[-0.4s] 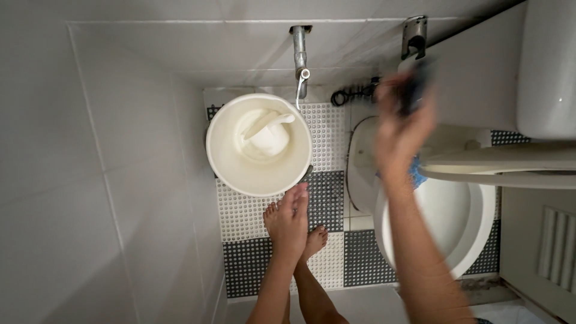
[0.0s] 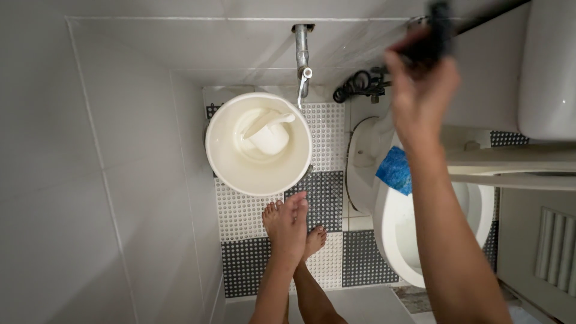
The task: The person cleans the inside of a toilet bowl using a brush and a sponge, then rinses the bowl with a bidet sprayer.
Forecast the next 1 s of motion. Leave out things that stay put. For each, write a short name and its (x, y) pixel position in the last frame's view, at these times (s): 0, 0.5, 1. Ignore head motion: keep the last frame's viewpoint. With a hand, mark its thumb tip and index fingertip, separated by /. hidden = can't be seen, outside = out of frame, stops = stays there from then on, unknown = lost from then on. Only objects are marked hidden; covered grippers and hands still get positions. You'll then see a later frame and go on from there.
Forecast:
right hand: (388, 61)/(402, 52) (402, 53)/(427, 36) (401, 44)/(419, 32)

